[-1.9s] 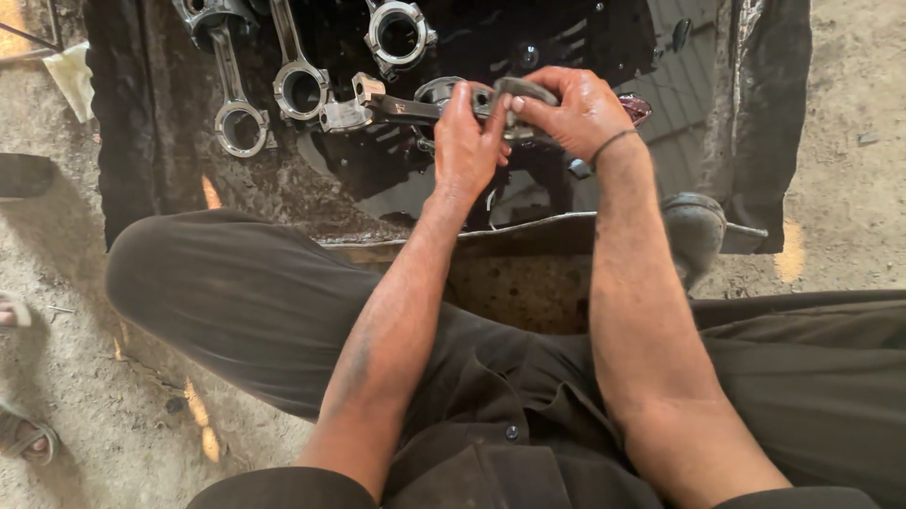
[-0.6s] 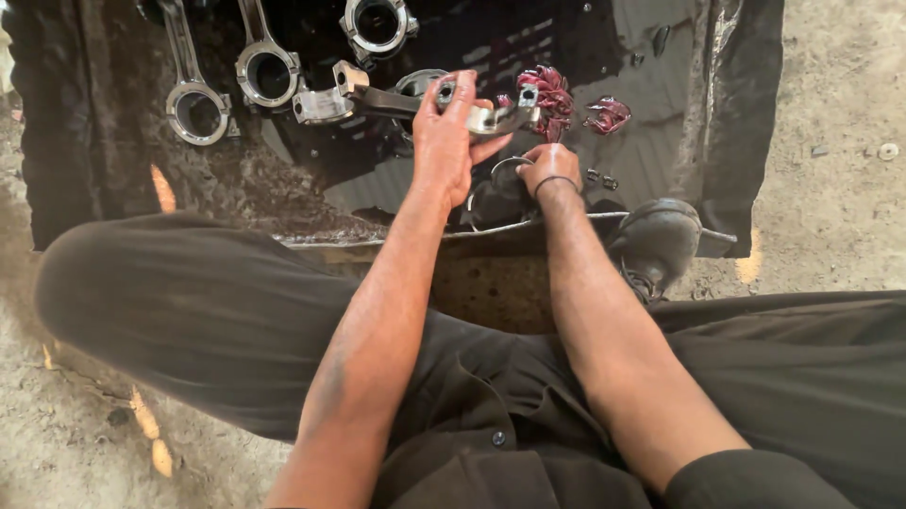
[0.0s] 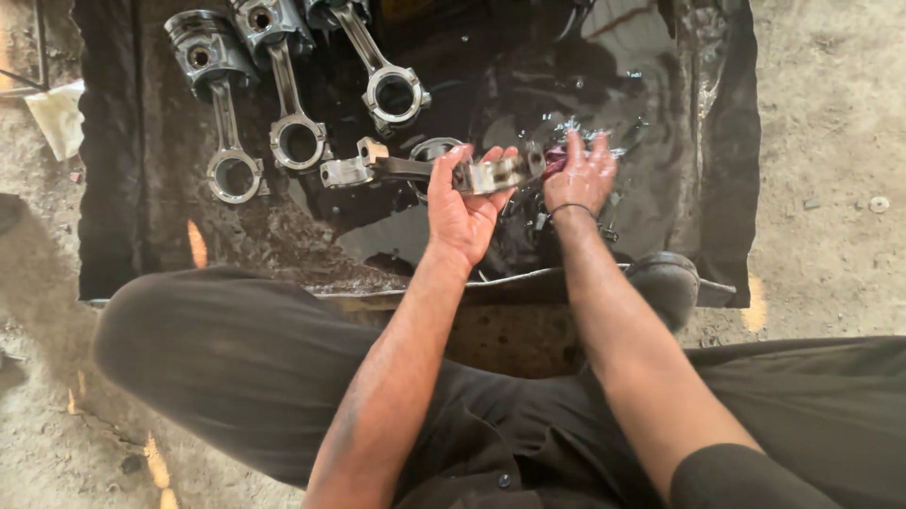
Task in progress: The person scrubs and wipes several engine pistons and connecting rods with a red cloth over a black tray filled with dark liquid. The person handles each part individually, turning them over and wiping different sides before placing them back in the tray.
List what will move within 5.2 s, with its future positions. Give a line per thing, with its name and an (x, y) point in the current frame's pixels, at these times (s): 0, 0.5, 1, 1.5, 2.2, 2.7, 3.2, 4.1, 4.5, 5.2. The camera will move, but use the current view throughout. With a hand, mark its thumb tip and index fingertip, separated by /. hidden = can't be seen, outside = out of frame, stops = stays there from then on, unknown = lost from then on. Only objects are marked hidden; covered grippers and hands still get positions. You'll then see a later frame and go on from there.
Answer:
red cloth: (555, 157) (517, 153) (467, 199) (477, 207) (556, 173) (483, 152) (568, 143) (556, 153) (465, 173) (593, 178)
connecting rod cap: (497, 173) (479, 176) hidden hidden (489, 167) (496, 173) (504, 179) (490, 151) (483, 182) (514, 170)
left hand: (451, 152)/(466, 148) (447, 161)/(456, 161) (441, 152)/(462, 164) (441, 146)/(464, 164) (458, 151)/(468, 154) (475, 146)/(492, 141) (482, 162)/(491, 165) (444, 143)/(469, 134) (435, 139)/(491, 122) (455, 144)/(508, 139)
right hand: (560, 171)/(560, 148) (549, 155)/(549, 114) (477, 209)/(463, 174) (499, 220)/(481, 195) (565, 174)/(567, 148) (509, 142)/(513, 124) (613, 112)/(596, 105) (568, 152)/(577, 121) (478, 160)/(488, 109) (597, 185)/(609, 158)

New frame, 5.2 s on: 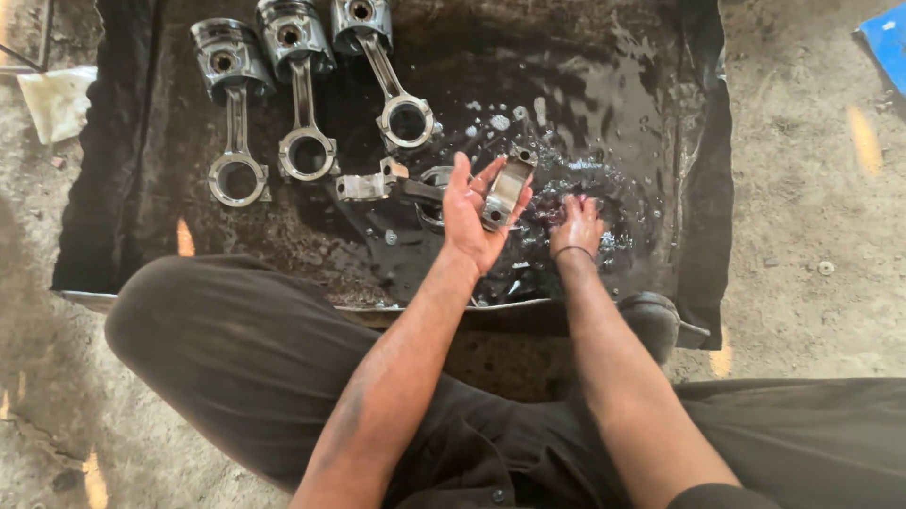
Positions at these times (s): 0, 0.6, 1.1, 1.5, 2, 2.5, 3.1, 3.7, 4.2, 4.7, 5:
red cloth: (571, 208) (476, 181) hidden (539, 187) (633, 173) (653, 169) (832, 151) (653, 212) hidden (655, 148) (602, 193)
connecting rod cap: (507, 189) (501, 192) (496, 194) (491, 216) (522, 209) (543, 198) (546, 221) (544, 173) (551, 191) (515, 147) (510, 212)
left hand: (458, 160)/(504, 162) (431, 159)/(491, 162) (478, 163)/(495, 175) (469, 170)/(492, 183) (528, 199)/(534, 197) (521, 183)/(538, 175) (540, 196)/(549, 203) (547, 208)/(548, 191) (557, 224)/(564, 208) (501, 162)/(530, 157) (512, 203)/(516, 217)
right hand: (567, 218)/(580, 195) (473, 184)/(468, 167) (538, 176)/(524, 186) (484, 205)/(492, 182) (603, 163)/(595, 165) (583, 179)/(585, 169) (577, 134)/(561, 144) (570, 205)/(577, 194) (560, 141)/(561, 132) (515, 152)/(536, 129) (556, 185)/(566, 181)

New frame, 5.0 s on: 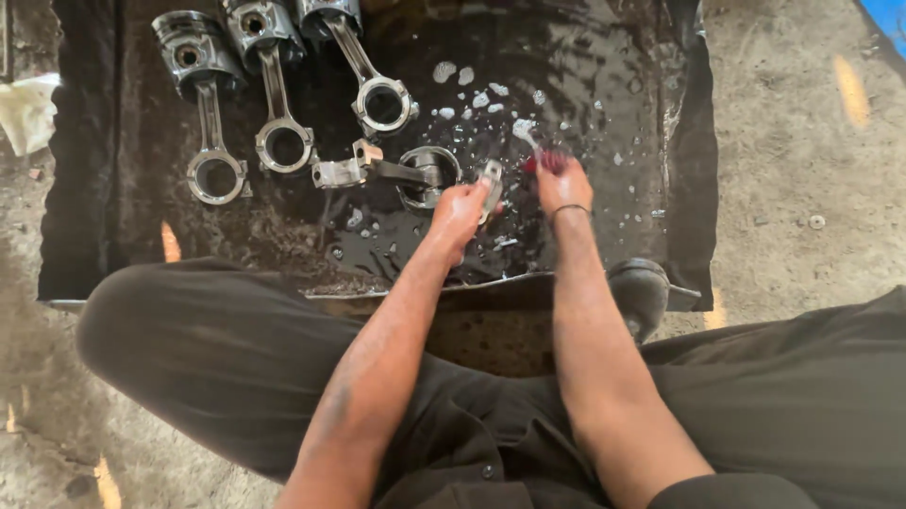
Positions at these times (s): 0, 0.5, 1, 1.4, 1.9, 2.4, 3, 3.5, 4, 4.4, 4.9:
red cloth: (545, 164) (553, 166) (553, 166) (553, 166) (541, 137) (528, 107) (574, 163) (496, 71) (540, 111) (542, 180) (498, 81)
connecting rod cap: (490, 189) (482, 239) (486, 249) (481, 251) (480, 244) stops
curved bearing shell: hidden (517, 195) (511, 167) (512, 151) (472, 161) (494, 154) (525, 146) (493, 156) (530, 165) (481, 113) (469, 130)
left hand: (492, 180)/(499, 194) (487, 258)/(468, 246) (471, 257)/(471, 253) (490, 223)/(475, 225) (475, 132)/(493, 133) (486, 127)/(517, 121) (526, 173)/(537, 129) (511, 163)/(514, 142) (526, 186)/(535, 170) (472, 119)/(488, 105) (473, 129)/(489, 114)
right hand: (538, 159)/(550, 153) (514, 201)/(518, 193) (527, 159)/(533, 163) (530, 142)/(539, 146) (499, 152)/(496, 141) (496, 128)/(496, 90) (551, 162)/(576, 155) (520, 122)/(516, 94) (553, 99)/(530, 110) (538, 187)/(543, 173) (495, 106)/(503, 90)

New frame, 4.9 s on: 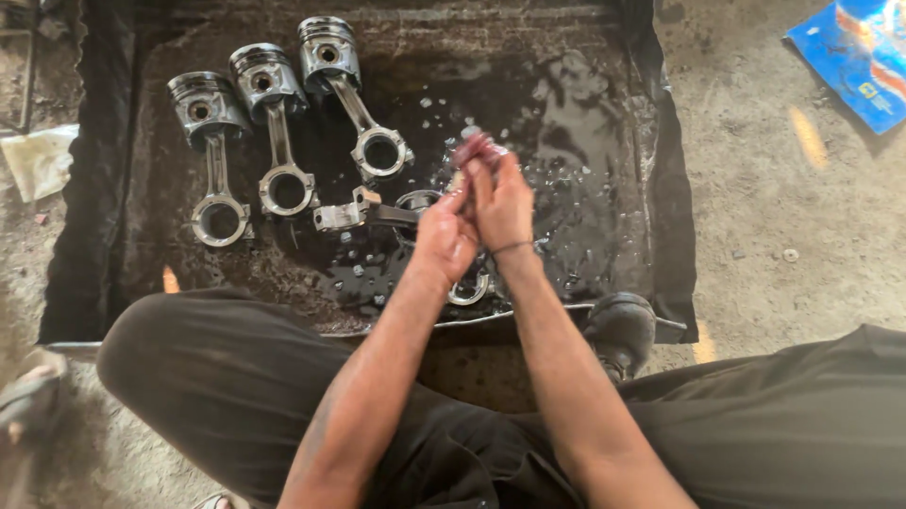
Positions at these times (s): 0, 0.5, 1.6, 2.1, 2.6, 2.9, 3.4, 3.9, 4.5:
red cloth: (478, 153) (522, 222) (520, 217) (456, 177) (508, 201) (543, 203) (527, 218) (532, 214) (514, 167)
connecting rod cap: (471, 293) (471, 293) (471, 293) (471, 293) (471, 293) (471, 293) (471, 293) (480, 282) (508, 219)
curved bearing shell: (459, 184) (469, 180) (452, 185) (460, 174) (469, 163) (483, 212) (477, 239) (472, 261) (491, 202)
left hand: (462, 183)/(477, 169) (458, 179)/(471, 174) (435, 166)/(456, 164) (419, 166)/(457, 157) (453, 155)/(468, 164) (478, 204)/(481, 189) (472, 267)/(441, 252) (459, 270)/(445, 261) (493, 204)/(457, 195)
right hand: (481, 164)/(488, 149) (516, 231)/(522, 215) (521, 209)/(525, 197) (453, 199)/(454, 186) (531, 198)/(527, 204) (528, 204)/(523, 222) (543, 178)/(529, 196) (537, 216)/(553, 208) (514, 194)/(516, 172)

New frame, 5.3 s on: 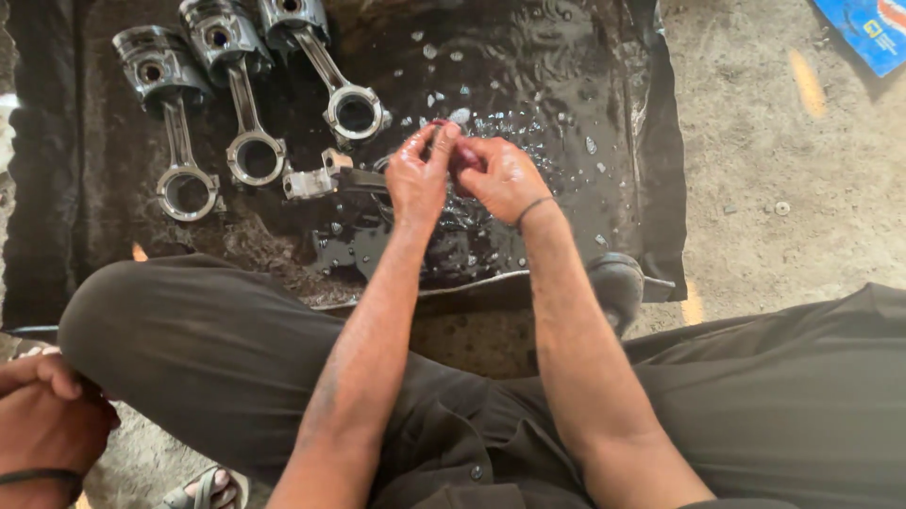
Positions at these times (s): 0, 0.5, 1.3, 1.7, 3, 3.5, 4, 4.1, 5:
red cloth: (464, 158) (520, 169) (497, 210) stops
connecting rod cap: (466, 181) (459, 177) (446, 148) (446, 149) (364, 155) (508, 107) (534, 132) (486, 126) (399, 134)
curved bearing shell: hidden hidden (515, 94) (512, 102) (496, 131) (519, 95) (547, 95) (522, 105) (441, 152)
left hand: (451, 127)/(445, 131) (442, 134)/(429, 134) (395, 110)/(438, 116) (386, 107)/(435, 111) (374, 103)/(406, 73) (398, 95)/(426, 74) (455, 141)/(470, 133) (408, 120)/(448, 124) (398, 117)/(429, 93)
right hand: (460, 171)/(450, 153) (521, 177)/(522, 166) (541, 96)/(527, 54) (546, 103)/(528, 34) (494, 117)/(482, 124) (510, 89)/(505, 87) (541, 55)/(552, 48) (519, 79)/(526, 62) (451, 125)/(460, 114)

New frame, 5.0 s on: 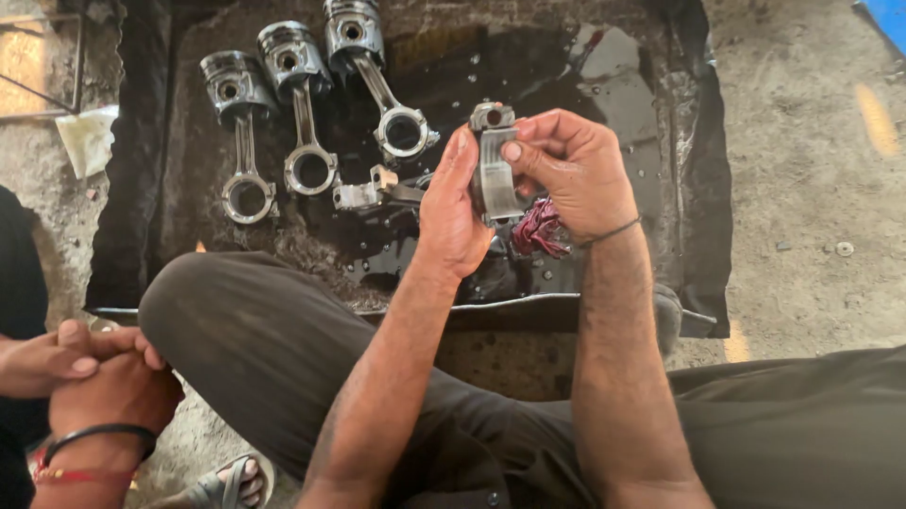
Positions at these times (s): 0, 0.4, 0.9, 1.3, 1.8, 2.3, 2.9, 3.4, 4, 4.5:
red cloth: (539, 229) (539, 229) (539, 229) (539, 229) (539, 229) (539, 229) (539, 229) (539, 229) (539, 229) (564, 199)
connecting rod cap: (494, 158) (495, 161) (497, 165) (496, 162) (483, 152) (436, 131) (419, 130) (435, 136) (484, 172) (514, 194)
curved bearing shell: (498, 174) (496, 179) (497, 178) (502, 178) (487, 159) (441, 135) (424, 135) (439, 141) (482, 172) (515, 194)
left hand: (462, 140)/(492, 119) (463, 138)/(498, 114) (463, 140)/(496, 117) (464, 140)/(496, 116) (462, 130)/(487, 121) (411, 125)/(433, 99) (397, 122)/(426, 104) (406, 124)/(433, 110) (454, 128)/(472, 133) (497, 154)/(528, 170)
right hand: (510, 150)/(520, 140) (509, 148)/(519, 141) (512, 149)/(520, 142) (505, 144)/(519, 141) (500, 125)/(510, 129) (479, 156)/(455, 153) (454, 159)/(435, 150) (463, 160)/(449, 152) (533, 168)/(532, 147) (573, 193)/(573, 186)

